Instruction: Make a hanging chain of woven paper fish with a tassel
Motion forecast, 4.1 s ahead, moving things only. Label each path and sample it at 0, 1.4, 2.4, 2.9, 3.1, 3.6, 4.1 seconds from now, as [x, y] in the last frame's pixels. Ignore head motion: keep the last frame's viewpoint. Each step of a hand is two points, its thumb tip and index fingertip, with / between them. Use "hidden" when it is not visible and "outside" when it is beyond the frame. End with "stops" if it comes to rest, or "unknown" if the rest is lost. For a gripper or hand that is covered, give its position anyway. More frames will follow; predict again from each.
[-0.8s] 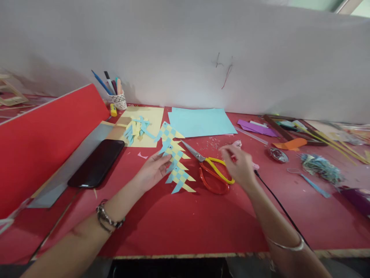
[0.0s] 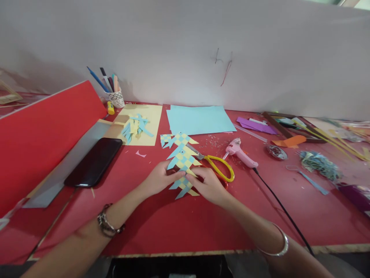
chain of blue and yellow woven paper fish: [184, 163] [176, 160] [170, 157] [157, 148] [155, 146] [149, 144] [150, 147]
pink hot glue gun: [238, 150] [238, 150] [238, 150] [235, 148] [236, 144] [240, 133] [235, 142]
left hand: [186, 172]/[187, 168] [186, 172]/[185, 168] [186, 170]/[180, 179] [170, 151]/[164, 157] [167, 146]/[160, 155] [158, 141]/[154, 151] [163, 143]/[156, 153]
right hand: [186, 174]/[195, 184] [188, 171]/[188, 177] [193, 166]/[191, 168] [244, 159]/[242, 157] [247, 153]/[242, 150] [237, 139]/[238, 145] [215, 153]/[223, 162]

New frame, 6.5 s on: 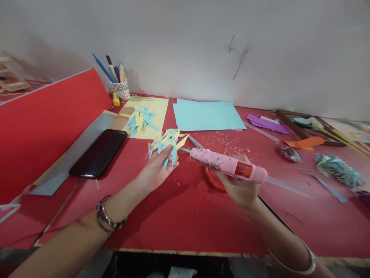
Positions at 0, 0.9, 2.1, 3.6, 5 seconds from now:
left hand: [176, 144]/[166, 158] [177, 145]/[168, 155] [173, 146]/[170, 148] [173, 148]/[169, 149] [173, 142]/[167, 146]

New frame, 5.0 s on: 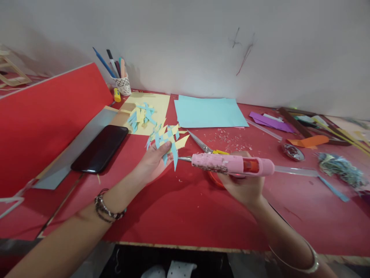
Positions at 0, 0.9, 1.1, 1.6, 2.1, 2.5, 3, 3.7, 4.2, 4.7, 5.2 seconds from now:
chain of blue and yellow woven paper fish: [166, 138] [162, 136] [159, 134] [153, 130] [149, 129] [144, 126] [145, 127] [152, 131] [158, 136] [167, 141] [174, 148]
pink hot glue gun: [234, 164] [244, 150] [257, 134] [258, 142] [260, 149] stops
single blue and yellow woven paper fish: hidden hidden hidden [172, 131] [172, 131] [170, 130] [175, 138] [177, 152] [181, 149] [192, 147] [197, 159]
left hand: [175, 138]/[168, 143] [170, 138]/[164, 142] [169, 135]/[162, 139] [167, 130]/[157, 136] [160, 124]/[151, 134] [157, 124]/[148, 132] [158, 124]/[149, 134] [163, 131]/[154, 138] [170, 135]/[163, 143] [183, 146]/[176, 146] [190, 165]/[186, 166]
right hand: [220, 164]/[225, 168] [225, 156]/[231, 165] [236, 145]/[242, 153] [249, 149]/[253, 153] [191, 137]/[188, 133] [171, 135]/[174, 126] [178, 142]/[174, 129] [185, 159]/[178, 150] [191, 150]/[187, 153] [201, 158]/[203, 150] [194, 159]/[192, 162]

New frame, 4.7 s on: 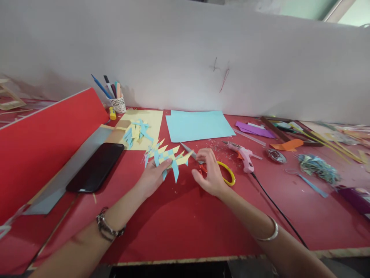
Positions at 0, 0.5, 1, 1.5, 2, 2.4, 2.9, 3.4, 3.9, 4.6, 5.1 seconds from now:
chain of blue and yellow woven paper fish: [162, 155] [168, 161] [162, 155] [159, 154] [160, 155] [161, 154] stops
single blue and yellow woven paper fish: [183, 159] [188, 169] [208, 148] [197, 168] [193, 172] stops
left hand: [176, 158]/[170, 159] [184, 175]/[180, 176] [176, 162]/[171, 162] [174, 159]/[168, 164] [175, 160]/[170, 163] [175, 161]/[171, 165] [178, 162]/[172, 167] [175, 163]/[173, 166] [175, 163]/[171, 169] [174, 163]/[175, 165] [175, 165]/[175, 167]
right hand: [193, 168]/[195, 161] [187, 170]/[186, 172] [207, 151]/[209, 155] [195, 172]/[196, 175] [192, 175]/[194, 173] [192, 175]/[192, 172] [190, 172]/[192, 183] [191, 172]/[192, 180] stops

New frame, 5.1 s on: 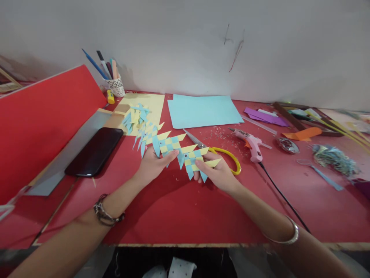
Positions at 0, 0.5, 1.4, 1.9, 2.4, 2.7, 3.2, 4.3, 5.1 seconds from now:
chain of blue and yellow woven paper fish: [162, 143] [163, 144] [163, 143] [164, 142] [169, 156] stops
single blue and yellow woven paper fish: [194, 161] [194, 161] [194, 162] [193, 160] [182, 184] [179, 178] stops
left hand: [177, 152]/[176, 154] [178, 153]/[172, 160] [178, 153]/[177, 155] [177, 150]/[174, 151] [176, 162]/[155, 167] [163, 158]/[145, 167] [166, 182]/[171, 171] [166, 174]/[174, 169] [161, 174]/[171, 174]
right hand: [194, 160]/[193, 167] [195, 158]/[189, 161] [194, 159]/[191, 161] [206, 150]/[199, 157] [208, 149]/[202, 155] [196, 163]/[191, 164] [184, 178]/[178, 167] [184, 177]/[176, 167] [185, 177]/[175, 168]

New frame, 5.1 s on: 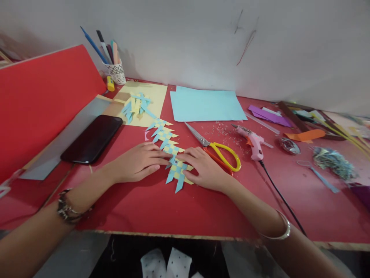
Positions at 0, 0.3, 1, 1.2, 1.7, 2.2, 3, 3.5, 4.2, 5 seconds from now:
left hand: [160, 166]/[170, 166] [159, 165]/[169, 167] [153, 164]/[169, 167] [153, 163]/[169, 166] [155, 164]/[169, 168] [154, 165]/[167, 169] [155, 166]/[169, 168] [161, 159]/[168, 150] [165, 167]/[167, 152] [177, 178]/[173, 173]
right hand: [183, 171]/[174, 160] [183, 171]/[173, 160] [182, 171]/[173, 161] [182, 171]/[174, 162] [182, 171]/[177, 164] [183, 165]/[179, 163] [187, 166]/[181, 169] [181, 182]/[176, 156] [188, 180]/[178, 162] [191, 173]/[194, 175]

